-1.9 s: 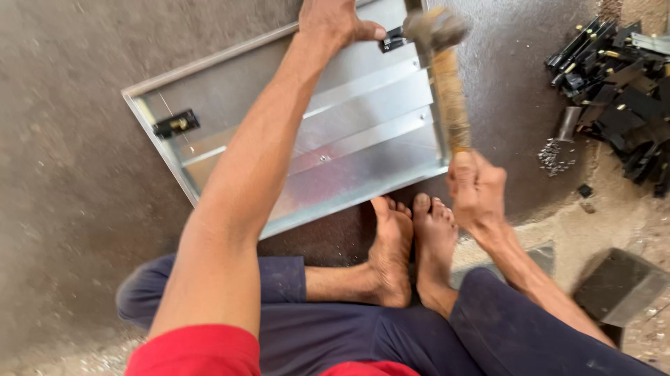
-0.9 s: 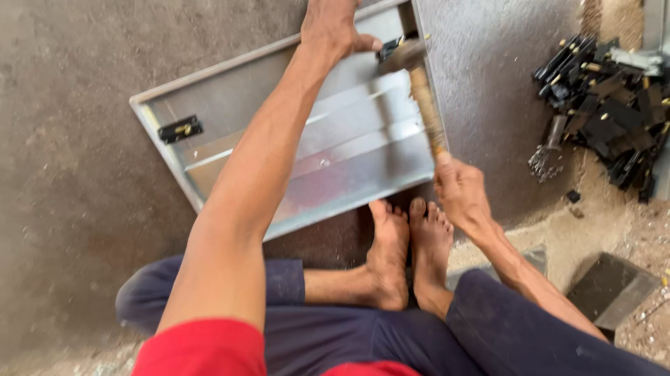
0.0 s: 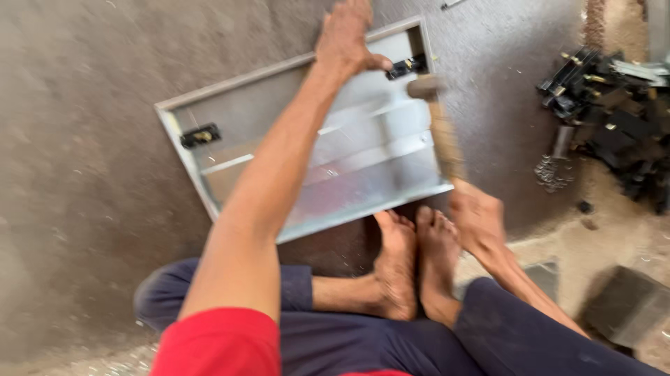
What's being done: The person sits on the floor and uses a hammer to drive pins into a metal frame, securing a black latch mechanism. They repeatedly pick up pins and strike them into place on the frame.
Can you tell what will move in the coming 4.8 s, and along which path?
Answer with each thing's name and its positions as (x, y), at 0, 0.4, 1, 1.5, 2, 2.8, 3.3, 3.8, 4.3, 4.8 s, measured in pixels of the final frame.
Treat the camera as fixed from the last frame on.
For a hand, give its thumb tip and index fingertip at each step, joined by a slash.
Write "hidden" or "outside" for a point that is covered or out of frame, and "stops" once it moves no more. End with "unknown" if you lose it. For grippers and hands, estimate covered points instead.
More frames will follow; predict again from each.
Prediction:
wooden-handled hammer: (441, 131) (470, 108) (428, 155) (489, 100) (487, 155) stops
rectangular metal frame panel: (307, 131) (307, 131) (307, 131) (307, 131) (181, 156) outside (55, 270) stops
rectangular metal frame panel: hidden hidden hidden hidden hidden outside outside (299, 116) (279, 93) (279, 93)
left hand: (384, 63)/(364, 9) (380, 60)/(358, 21) (381, 67)/(362, 15) (390, 43)/(365, 37) (196, 212)/(200, 204) (73, 222)/(68, 234) (233, 180)/(225, 159) (360, 209)/(340, 213) (390, 169)/(371, 154) (373, 143)/(371, 122)
right hand: (454, 178)/(451, 204) (462, 158)/(456, 177) (450, 196)/(450, 214) (472, 166)/(482, 153) (315, 192)/(305, 191) (273, 3)/outside outside (415, 180)/(411, 158) (592, 126)/(614, 121) (539, 183)/(565, 167)

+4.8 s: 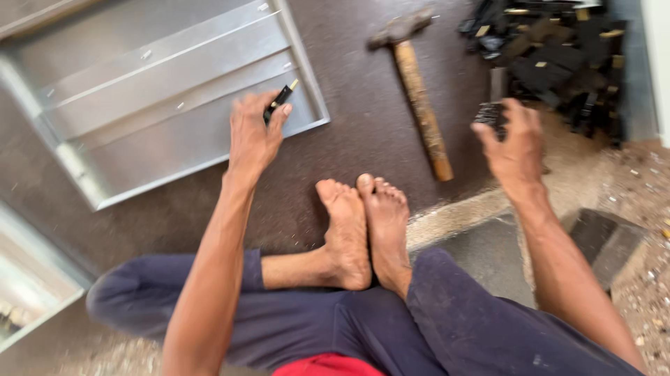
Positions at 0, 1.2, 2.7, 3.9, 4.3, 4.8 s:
wooden-handled hammer: (417, 94) (417, 94) (387, 71) (419, 123) (415, 108) (372, 59)
black latch with brass bolt: (278, 100) (281, 46) (300, 26) (305, 49) stops
left hand: (287, 108)/(280, 86) (288, 76)/(285, 62) (305, 59)/(301, 48) outside (317, 30)/(320, 12) (316, 41)/(322, 21)
right hand: (479, 122)/(503, 99) (336, 52)/(328, 46) (400, 118)/(406, 122) (428, 157)/(436, 174) (427, 145)/(431, 161) (399, 108)/(417, 137)

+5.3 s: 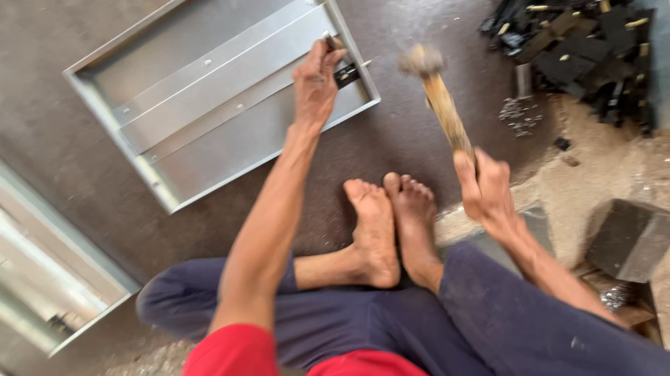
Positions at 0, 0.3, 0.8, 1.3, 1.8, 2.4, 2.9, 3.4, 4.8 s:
wooden-handled hammer: (442, 107) (466, 175) (479, 179) (427, 140) (395, 98) (436, 144) (484, 170) stops
rectangular metal frame panel: (225, 86) (225, 86) (225, 86) (225, 86) (225, 86) (225, 86) (225, 86) (225, 86) (242, 141)
black latch with brass bolt: (348, 74) (348, 74) (348, 74) (348, 74) (348, 74) (348, 74) (353, 92) (349, 105) (349, 105)
thin steel punch rod: (332, 45) (391, 107) (474, 195) (467, 173) hidden hidden (488, 191) stops
short thick steel cylinder: (523, 80) (523, 80) (414, 72) (334, 67) (341, 70) (337, 74) (447, 177) stops
left hand: (337, 62)/(342, 54) (455, 90)/(483, 77) (420, 86)/(421, 70) (333, 76)/(340, 57) (339, 74)/(343, 55) (343, 80)/(342, 55) (337, 111)/(329, 96) (329, 139)/(311, 126) (345, 157)/(329, 157)
right hand: (457, 155)/(466, 172) (476, 210)/(479, 225) (494, 213)/(495, 234) (446, 179)/(452, 197) (422, 140)/(432, 163) (456, 182)/(464, 191) (529, 129)/(539, 121) (533, 116)/(536, 115) (398, 175)/(397, 170)

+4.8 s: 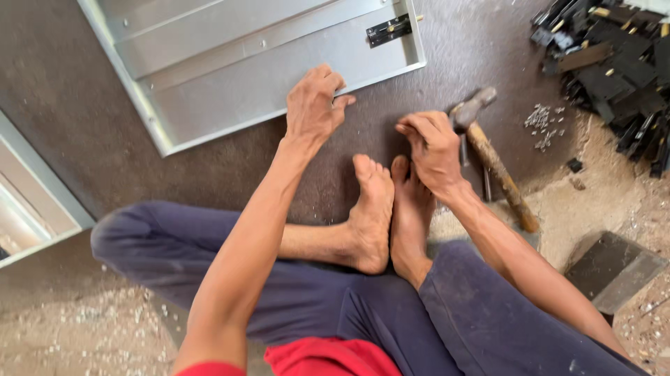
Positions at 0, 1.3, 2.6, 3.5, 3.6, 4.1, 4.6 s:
wooden-handled hammer: (493, 162) (442, 83) (485, 89) (432, 89) (460, 110) (466, 121) (470, 144)
rectangular metal frame panel: (246, 31) (215, 45) outside outside outside outside (224, 22)
left hand: (356, 91)/(339, 86) (344, 89)/(336, 79) outside (367, 6)/outside (370, 6)/outside (360, 67)/(329, 42) outside
right hand: (408, 125)/(408, 120) (446, 147)/(448, 159) (455, 124)/(449, 150) (464, 126)/(453, 149) (458, 151)/(456, 170) (468, 157)/(482, 144) (368, 99)/(415, 49)

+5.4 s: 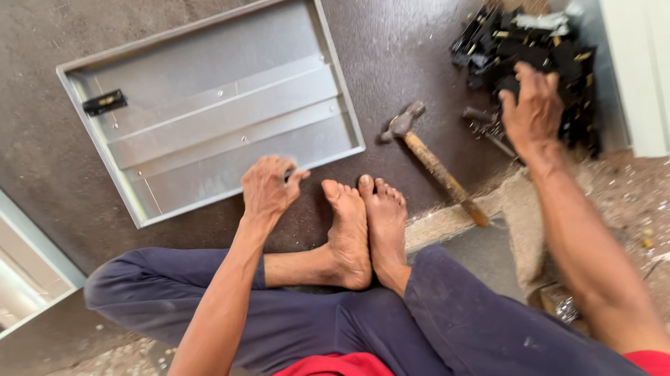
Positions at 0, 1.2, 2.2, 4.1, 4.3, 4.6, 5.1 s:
wooden-handled hammer: (431, 164) (431, 164) (431, 164) (469, 153) (533, 207) (585, 197) (444, 141)
rectangular metal frame panel: (218, 113) (218, 113) (186, 81) (211, 106) stops
black latch with brass bolt: hidden (271, 56) (286, 19) (305, 19) stops
thin steel punch rod: (500, 144) (500, 144) (500, 144) (500, 144) (500, 144) (448, 106) outside
left hand: (305, 168)/(290, 167) (267, 71)/(259, 44) (282, 43)/(275, 29) (322, 47)/(313, 23) (468, 118)/(470, 123) (488, 144)/(488, 141) (302, 2)/outside
right hand: (505, 93)/(520, 72) (468, 139)/(472, 137) (305, 44)/(314, 43) (450, 161)/(438, 184) (499, 208)/(482, 221) (543, 198)/(518, 211) (440, 164)/(435, 178)

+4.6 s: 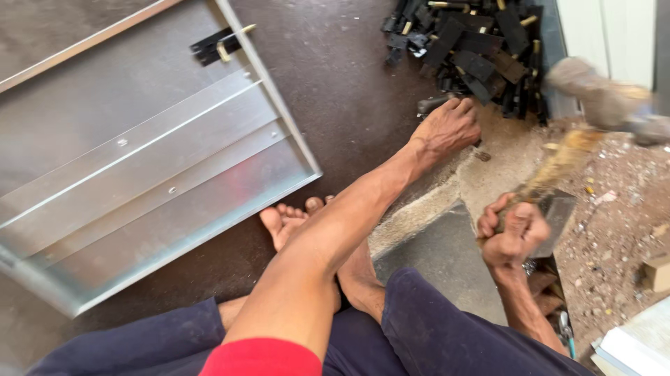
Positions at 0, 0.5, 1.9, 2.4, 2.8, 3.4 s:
wooden-handled hammer: (562, 162) (410, 119) (441, 147) (458, 133) (373, 92) (378, 29)
thin steel punch rod: (400, 111) (161, 24) (351, 130) stops
short thick steel cylinder: (431, 104) (431, 104) hidden (298, 40) outside (216, 14)
left hand: (458, 129)/(457, 126) (192, 20)/(195, 3) (343, 91)/(355, 79) (297, 57)/(295, 30) (212, 25)/outside (214, 23)/outside
right hand: (524, 206)/(498, 214) (408, 178)/(405, 189) (438, 194)/(432, 217) (445, 194)/(436, 208) (373, 150)/(376, 167) (360, 124)/(365, 143)

